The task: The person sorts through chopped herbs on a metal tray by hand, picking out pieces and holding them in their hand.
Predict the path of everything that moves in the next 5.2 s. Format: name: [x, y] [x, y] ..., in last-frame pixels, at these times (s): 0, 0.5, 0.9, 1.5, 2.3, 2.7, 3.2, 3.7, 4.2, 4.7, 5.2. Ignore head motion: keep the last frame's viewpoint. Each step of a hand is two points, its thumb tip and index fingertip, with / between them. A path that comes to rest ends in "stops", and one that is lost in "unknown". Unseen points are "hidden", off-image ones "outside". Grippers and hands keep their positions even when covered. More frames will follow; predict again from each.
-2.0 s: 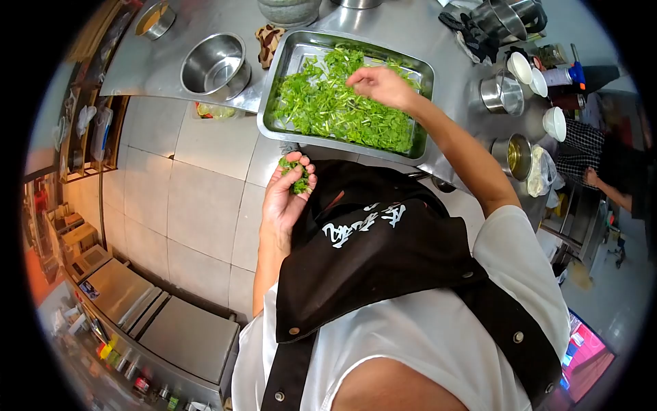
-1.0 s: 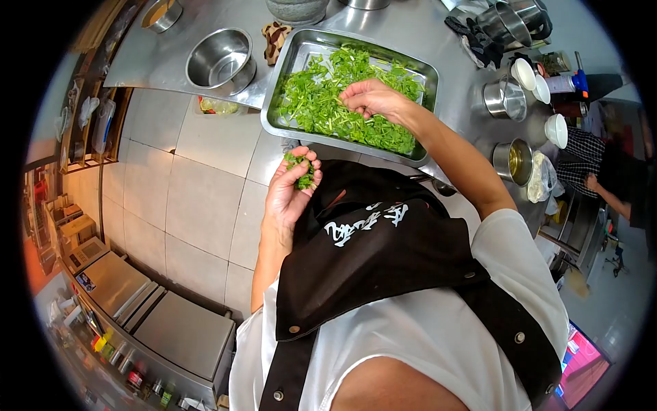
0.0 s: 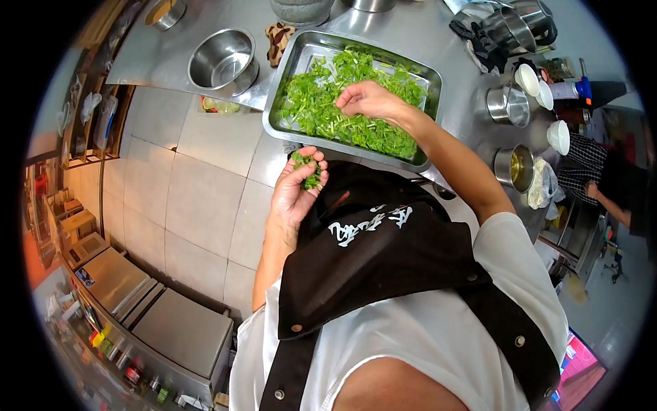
small bunch of chopped green herbs: [308, 171] [325, 165] [318, 172] [315, 172] [314, 173] [318, 169] [319, 168] [323, 157] [320, 168] [312, 175] [310, 173]
left hand: [312, 164]/[312, 149] [330, 152]/[332, 142] [321, 162]/[322, 150] [317, 163]/[319, 150] [315, 164]/[318, 152] [321, 162]/[323, 147] [321, 154]/[326, 142] [326, 148]/[327, 134] [324, 156]/[325, 147] [314, 169]/[314, 154] [310, 166]/[313, 154]
right hand: [342, 111]/[340, 108] [346, 143]/[344, 140] [341, 108]/[338, 108] [342, 107]/[338, 108] [343, 109]/[340, 109] [346, 115]/[340, 114] [348, 113]/[338, 113] [342, 136]/[339, 132] [380, 101]/[371, 96] [369, 86]/[360, 71] [351, 95]/[336, 89]

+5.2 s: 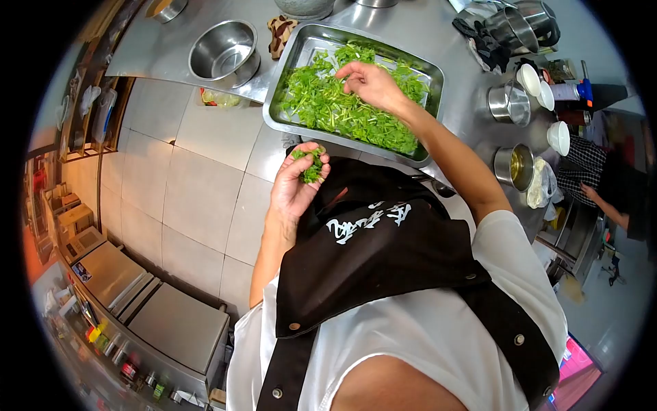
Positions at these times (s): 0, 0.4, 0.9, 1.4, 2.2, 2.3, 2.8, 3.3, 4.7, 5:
right hand: [353, 89]/[338, 82] [343, 85]/[334, 86] [356, 84]/[342, 78] [376, 115]/[360, 117] [368, 113]/[352, 114] [364, 124]/[346, 124] [370, 78]/[357, 66] [349, 96]/[342, 92] [373, 117]/[359, 116] [364, 124]/[350, 123]

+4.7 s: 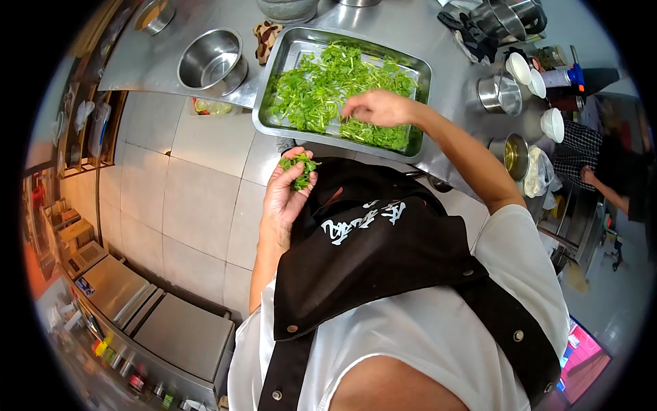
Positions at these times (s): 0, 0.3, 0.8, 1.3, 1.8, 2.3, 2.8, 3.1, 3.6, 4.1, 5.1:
small bunch of chopped green herbs: [300, 171] [302, 169] [299, 172] [297, 173] [300, 172] [305, 167] [312, 165] [295, 177] [298, 172] stops
left hand: [300, 166]/[298, 149] [301, 165]/[300, 147] [297, 168]/[296, 150] [296, 169]/[295, 151] [297, 168]/[299, 150] [307, 164]/[308, 146] [315, 153]/[316, 142] [295, 163]/[296, 152] [299, 161]/[299, 149] unknown
right hand: [361, 116]/[347, 116] [353, 123]/[338, 123] [347, 97]/[334, 90] [351, 101]/[338, 94] [337, 121]/[339, 118] [345, 119]/[346, 116] [352, 109]/[351, 105] [384, 99]/[378, 91] [369, 108]/[360, 106] [361, 119]/[360, 117] [366, 112]/[363, 108]

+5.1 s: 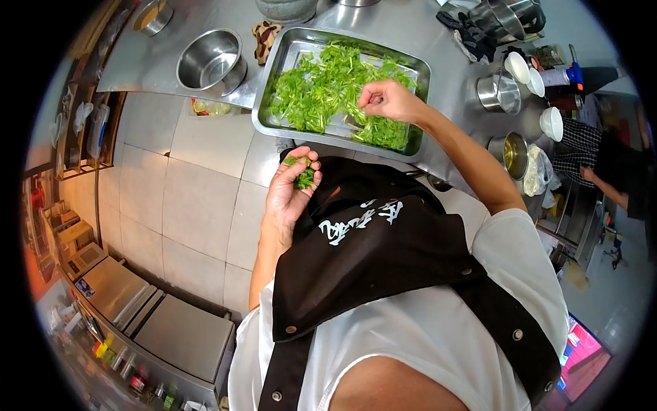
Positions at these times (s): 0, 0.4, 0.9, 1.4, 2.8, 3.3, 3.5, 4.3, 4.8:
small bunch of chopped green herbs: [302, 173] [313, 169] [332, 153] [329, 155] [307, 165] [297, 173] [299, 170] [302, 169] [304, 169]
left hand: [303, 162]/[304, 150] [316, 156]/[317, 145] [338, 140]/[336, 135] [335, 138]/[334, 136] [306, 151]/[309, 142] [293, 157]/[296, 153] [297, 155]/[299, 146] [304, 157]/[304, 146] [306, 158]/[306, 145]
right hand: [365, 112]/[363, 108] [370, 104]/[362, 94] [349, 136]/[340, 117] [338, 132]/[334, 120] [338, 97]/[337, 79] [379, 68]/[376, 58] [379, 78]/[372, 69] [374, 86]/[365, 75] [360, 120]/[356, 120]

